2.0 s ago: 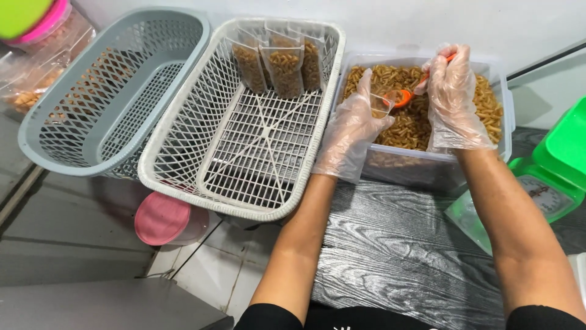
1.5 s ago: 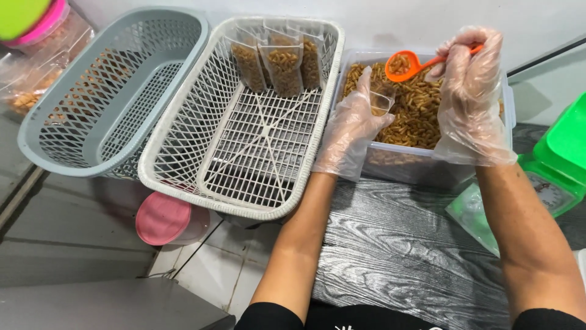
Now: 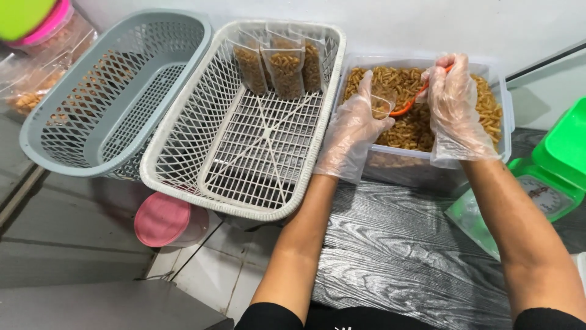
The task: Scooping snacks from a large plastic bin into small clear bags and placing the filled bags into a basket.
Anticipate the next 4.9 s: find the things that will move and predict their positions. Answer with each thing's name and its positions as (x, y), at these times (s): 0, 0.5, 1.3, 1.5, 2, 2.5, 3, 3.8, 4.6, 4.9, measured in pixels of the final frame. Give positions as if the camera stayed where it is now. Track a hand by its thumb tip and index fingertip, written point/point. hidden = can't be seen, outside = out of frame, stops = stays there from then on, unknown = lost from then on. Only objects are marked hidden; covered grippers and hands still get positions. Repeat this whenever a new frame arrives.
orange plastic ladle: (418, 93) (440, 75) (426, 89) (416, 123) (426, 102) (438, 77) (407, 77) (426, 126) (445, 87) (433, 80)
right hand: (443, 67)/(440, 65) (474, 62)/(470, 57) (453, 63)/(448, 60) (434, 87)/(432, 79) (453, 70)/(449, 69) (467, 59)/(464, 54) (416, 92)/(400, 97) (446, 86)/(442, 80) (479, 61)/(476, 59) (461, 61)/(456, 57)

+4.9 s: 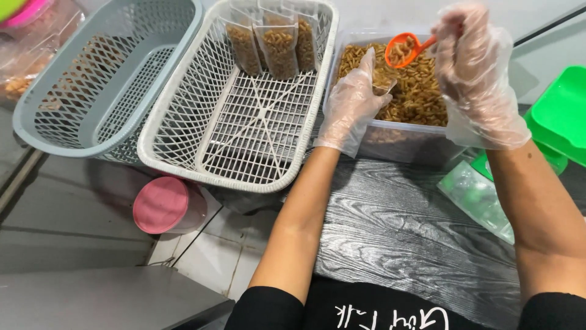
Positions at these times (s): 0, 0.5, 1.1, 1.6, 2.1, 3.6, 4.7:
orange plastic ladle: (424, 46) (408, 45) (399, 98) (414, 72) (428, 35) (411, 93) (411, 93)
small clear snack bag: (383, 79) (381, 71) (373, 66) (377, 68) (378, 70) (379, 69) (395, 61)
left hand: (389, 96)/(368, 46) (391, 88)/(370, 39) (389, 72)/(364, 38) (389, 77)/(364, 38) (389, 84)/(366, 39) (398, 81)/(371, 36) (402, 85)/(372, 30)
right hand: (451, 25)/(446, 21) (436, 49)/(412, 49) (424, 67)/(428, 59) (443, 46)/(445, 37) (454, 19)/(455, 15) (378, 73)/(384, 75) (427, 19)/(422, 31)

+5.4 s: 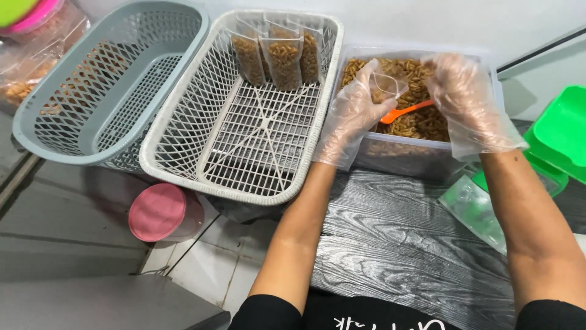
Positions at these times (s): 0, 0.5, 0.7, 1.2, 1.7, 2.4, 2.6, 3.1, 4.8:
orange plastic ladle: (414, 108) (411, 105) (412, 105) (429, 90) (440, 55) (424, 51) (433, 48) (427, 120) hidden
small clear snack bag: (387, 84) (386, 81) (387, 80) (387, 83) (387, 81) (388, 82) (387, 82) (389, 85) (402, 79)
left hand: (394, 100)/(373, 59) (394, 98)/(372, 57) (395, 98)/(372, 57) (396, 97)/(372, 58) (397, 100)/(372, 56) (396, 100)/(371, 54) (397, 100)/(373, 53) (399, 99)/(372, 53) (425, 78)/(384, 26)
right hand: (429, 71)/(425, 67) (432, 98)/(427, 108) (424, 102)/(422, 98) (441, 64)/(464, 95) (470, 31)/(491, 74) (471, 62)/(449, 58) (465, 42)/(463, 63) (450, 111)/(443, 108) unknown

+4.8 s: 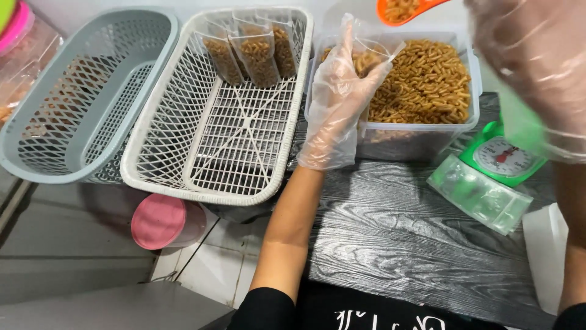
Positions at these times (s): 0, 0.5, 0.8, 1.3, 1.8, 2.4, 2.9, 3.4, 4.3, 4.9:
orange plastic ladle: hidden (419, 9) (404, 93) (396, 104) stops
small clear snack bag: (368, 66) (363, 65) (360, 101) (368, 156) (373, 180) (374, 181) (393, 182) (396, 183) (387, 141) (386, 139)
left hand: (390, 63)/(344, 13) (381, 66)/(331, 22) (381, 104)/(334, 62) (384, 166)/(353, 120) (396, 204)/(388, 166) (395, 209)/(389, 177) (369, 210)/(376, 191) (368, 210)/(376, 198) (397, 154)/(408, 148) (398, 160)/(403, 148)

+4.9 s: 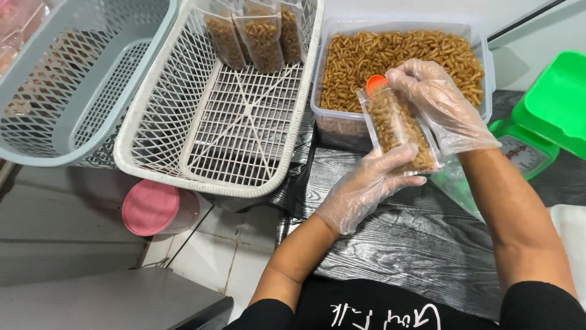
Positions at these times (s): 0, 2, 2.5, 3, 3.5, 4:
small clear snack bag: (399, 130) hidden hidden outside (579, 100) (580, 99)
left hand: (413, 152)/(415, 140) (387, 186)/(393, 165) stops

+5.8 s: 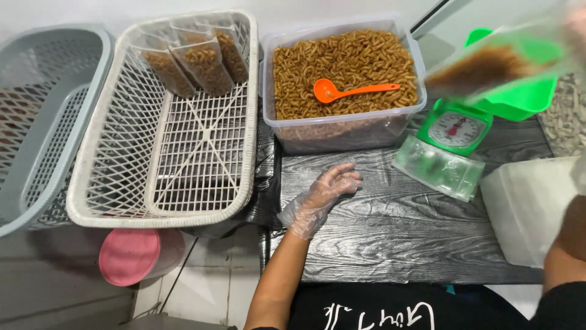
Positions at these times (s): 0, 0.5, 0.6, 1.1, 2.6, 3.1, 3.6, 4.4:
left hand: (349, 182)/(351, 162) (353, 193)/(346, 171) (351, 192)/(343, 171) (324, 188)/(321, 188) (320, 184)/(324, 182) (332, 193)/(324, 185) (342, 196)/(321, 172) (362, 187)/(353, 172)

